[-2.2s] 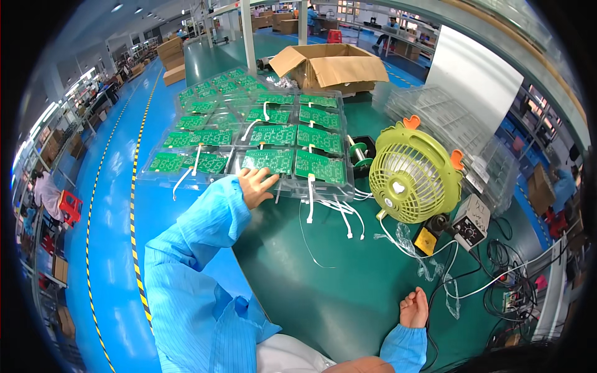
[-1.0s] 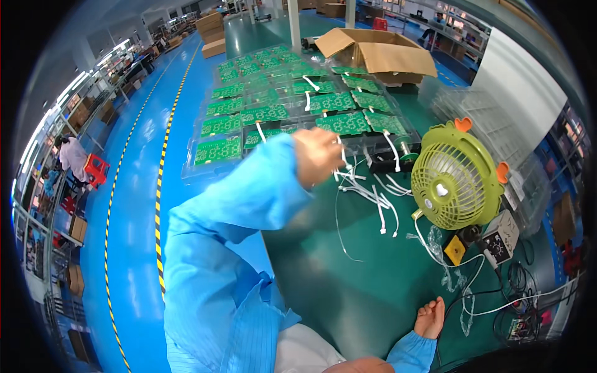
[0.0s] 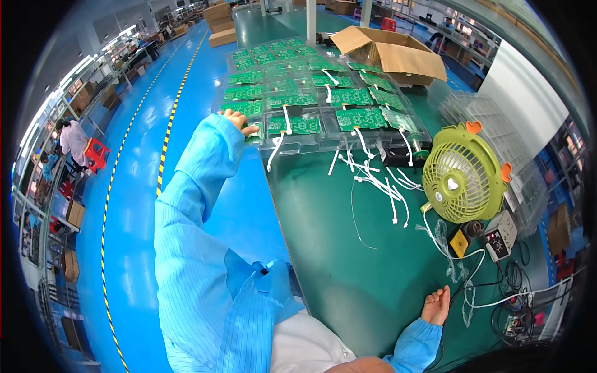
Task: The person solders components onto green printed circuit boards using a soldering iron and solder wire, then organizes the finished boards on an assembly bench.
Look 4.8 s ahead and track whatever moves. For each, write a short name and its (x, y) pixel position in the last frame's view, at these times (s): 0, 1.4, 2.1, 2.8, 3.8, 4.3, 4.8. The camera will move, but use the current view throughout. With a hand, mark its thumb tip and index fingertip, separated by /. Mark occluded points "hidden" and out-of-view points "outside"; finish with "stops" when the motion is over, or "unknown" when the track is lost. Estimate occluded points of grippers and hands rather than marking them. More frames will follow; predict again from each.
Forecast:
green circuit board: (242, 108) (245, 91) (246, 79) (246, 88) (243, 84) (243, 79) (264, 51)
green circuit board: (244, 129) (245, 93) (246, 79) (246, 88) (243, 85) (242, 79) (265, 51)
green circuit board: (243, 92) (244, 83) (246, 79) (246, 89) (242, 85) (242, 80) (262, 52)
green circuit board: (245, 77) (245, 77) (245, 77) (248, 86) (243, 85) (241, 80) (262, 52)
left hand: (253, 129)/(241, 124) (243, 86)/(231, 95) (242, 71)/(230, 80) (242, 79)/(232, 89) (242, 74)/(231, 74) (237, 68)/(228, 67) (267, 44)/(261, 33)
right hand: (447, 292)/(447, 284) (449, 303)/(450, 297) (449, 302)/(451, 296) (447, 303)/(450, 297) (445, 299)/(447, 293) (446, 296)/(448, 291) (443, 294)/(443, 286)

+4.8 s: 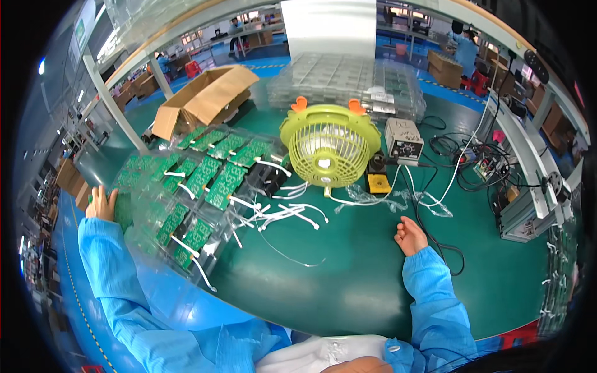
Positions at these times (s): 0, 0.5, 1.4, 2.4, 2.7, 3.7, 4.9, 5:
green circuit board: (118, 208) (361, 262) (371, 258) (371, 250) (377, 248) (370, 278) (364, 275) (365, 266)
green circuit board: (118, 208) (365, 261) (371, 253) (373, 247) (377, 248) (368, 278) (362, 268) (367, 256)
green circuit board: (118, 208) (364, 261) (378, 257) (374, 248) (378, 247) (371, 278) (373, 273) (380, 273)
green circuit board: (118, 208) (369, 261) (383, 257) (376, 245) (378, 247) (373, 277) (377, 263) (385, 264)
left hand: (115, 192)/(104, 187) (386, 264)/(384, 235) (365, 280)/(373, 253) (367, 260)/(366, 228) (379, 261)/(374, 232) (368, 267)/(365, 248) (364, 293)/(365, 272) (369, 295)/(372, 275)
right hand: (407, 223)/(401, 218) (366, 233)/(333, 252) (389, 256)/(384, 243) (387, 259)/(389, 258) (387, 231)/(389, 226) (390, 281)/(394, 277) (384, 277)/(386, 271) (391, 275)/(390, 268)

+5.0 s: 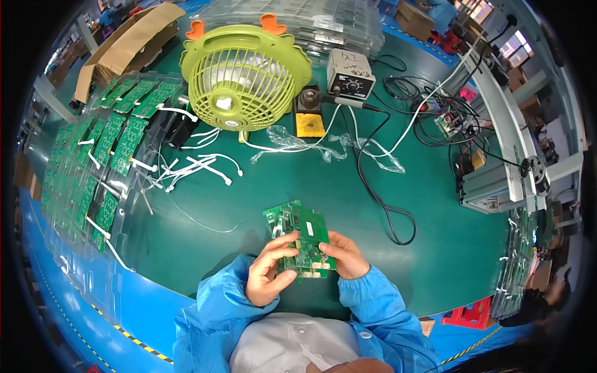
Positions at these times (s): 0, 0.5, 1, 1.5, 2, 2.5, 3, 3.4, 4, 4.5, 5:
green circuit board: (289, 233) (301, 242) (313, 246) (306, 256) (291, 256) (291, 256) (290, 261) (224, 239) (252, 228) (245, 217) (247, 212)
green circuit board: (285, 228) (291, 225) (295, 222) (293, 225) (293, 225) (293, 225) (293, 225) (293, 225) (292, 230) (282, 215) (282, 215)
green circuit board: (307, 244) (358, 231) (352, 224) (345, 226) (328, 233) (335, 233) (331, 235) (322, 238) (327, 236) (321, 232) (319, 234)
green circuit board: (312, 237) (367, 221) (358, 214) (348, 217) (335, 222) (348, 219) (347, 219) (338, 219) (353, 216) (362, 218) (352, 233)
left hand: (293, 274)/(294, 252) (312, 278)/(306, 244) (315, 261)/(317, 240) (294, 245)/(292, 227) (143, 201)/(149, 191) (169, 210)/(178, 194) (287, 275)/(282, 244) (232, 243)/(214, 214) (295, 271)/(298, 251) (314, 271)/(322, 257) (278, 258)/(266, 231)
right hand: (322, 245)/(321, 233) (378, 232)/(378, 221) (374, 219)/(375, 212) (364, 222)/(365, 215) (347, 230)/(350, 221) (355, 226)/(358, 215) (355, 227)/(359, 218) (345, 232)/(350, 222) (362, 226)/(365, 218) (377, 221)/(379, 218) (362, 238)/(372, 243)

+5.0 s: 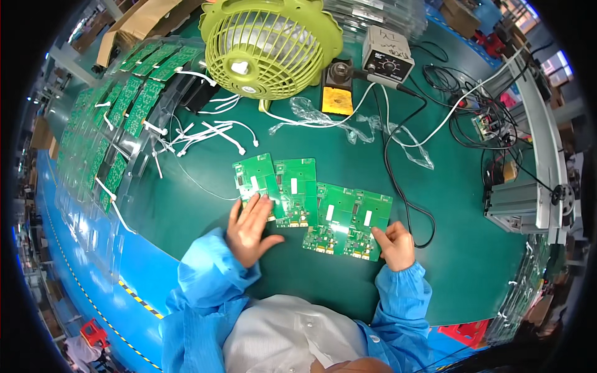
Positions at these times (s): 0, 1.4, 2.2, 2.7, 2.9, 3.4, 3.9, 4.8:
green circuit board: (258, 185) (231, 187) (231, 187) (231, 187) (231, 187) (231, 187) (266, 191) (263, 192)
green circuit board: (296, 192) (309, 201) (316, 193) (297, 211) stops
soldering iron with grey handle: (377, 79) (377, 79) (393, 75) (393, 149) (387, 167) (384, 180) (369, 190) (292, 221)
thin solder wire: (201, 186) (201, 186) (201, 186) (201, 186) (201, 186) (152, 173) (225, 176) (217, 207)
left hand: (284, 237)/(275, 207) (326, 248)/(330, 219) (332, 242)/(335, 216) (272, 221)/(278, 197) (209, 193)/(207, 175) (186, 184)/(186, 178) (249, 211)/(247, 206) (252, 239)/(255, 237)
right hand: (377, 231)/(386, 239) (373, 152)/(384, 130) (386, 58)/(385, 58) (398, 127)/(391, 117) (395, 158)/(386, 147) (387, 171)/(379, 158) (358, 192)/(357, 173) (298, 239)/(297, 230)

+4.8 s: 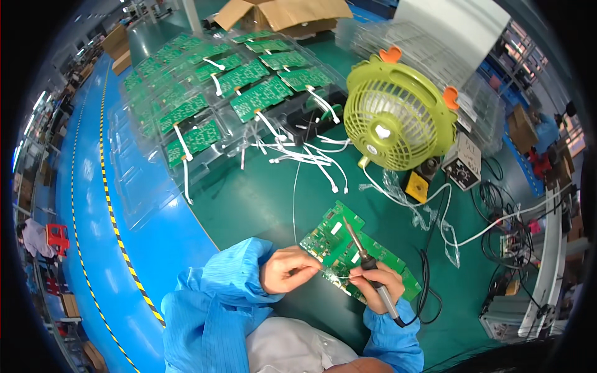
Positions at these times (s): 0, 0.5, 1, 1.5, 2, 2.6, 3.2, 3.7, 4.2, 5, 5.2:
soldering iron with grey handle: (371, 270) (391, 267) (421, 273) (440, 293) (429, 300) (492, 321) (500, 328) (506, 334) (423, 290) (416, 277) (374, 269)
thin solder wire: (296, 228) (308, 232) (351, 226) (377, 216) (375, 229) (415, 223) (452, 242) (428, 254) (407, 258) (353, 264) (307, 250)
left hand: (315, 269)/(321, 268) (335, 272)/(342, 269) (311, 187)/(309, 175) (313, 150)/(314, 124) (321, 150)/(328, 125) (312, 139)/(318, 110) (311, 135)/(315, 108) (333, 152)/(337, 123) (362, 292)/(387, 267) (312, 250)/(312, 239) (263, 236)/(262, 227)
right hand: (353, 284)/(360, 277) (366, 276)/(385, 263) (395, 273)/(416, 267) (412, 302)/(440, 294) (410, 322)/(438, 309) (476, 341)/(497, 323) (492, 311)/(506, 301) (485, 333)/(501, 329) (392, 314)/(426, 307) (389, 281)/(401, 275) (359, 274)/(366, 266)

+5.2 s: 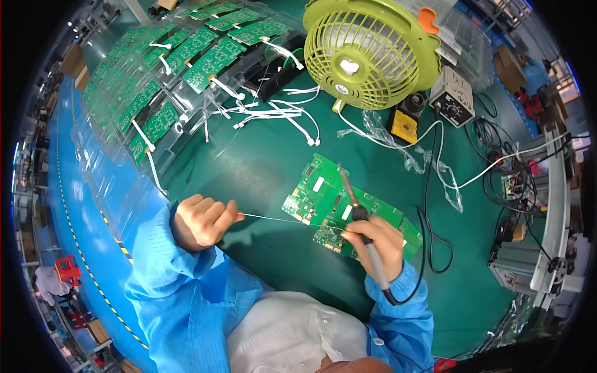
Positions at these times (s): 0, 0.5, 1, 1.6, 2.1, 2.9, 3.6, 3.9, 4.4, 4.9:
green circuit board: (314, 191) (314, 191) (314, 191) (319, 178) stops
soldering iron with grey handle: (364, 228) (338, 221) (351, 208) (374, 221) (353, 224) (346, 224) (347, 223) (343, 226) (339, 227) (338, 229)
thin solder wire: (280, 219) (206, 217) (202, 206) (193, 204) (190, 200) (191, 202) stops
left hand: (237, 210)/(233, 201) (315, 235)/(317, 215) (302, 220)/(302, 216) (297, 189)/(299, 184) (292, 192)/(295, 189) stops
right hand: (349, 234)/(356, 225) (322, 231)/(324, 222) (335, 216)/(340, 204) (355, 210)/(362, 200) (340, 215)/(351, 218) (332, 214)/(342, 216) (334, 215)/(343, 214) (333, 218)/(340, 217) (329, 220)/(335, 219) (328, 222)/(333, 221)

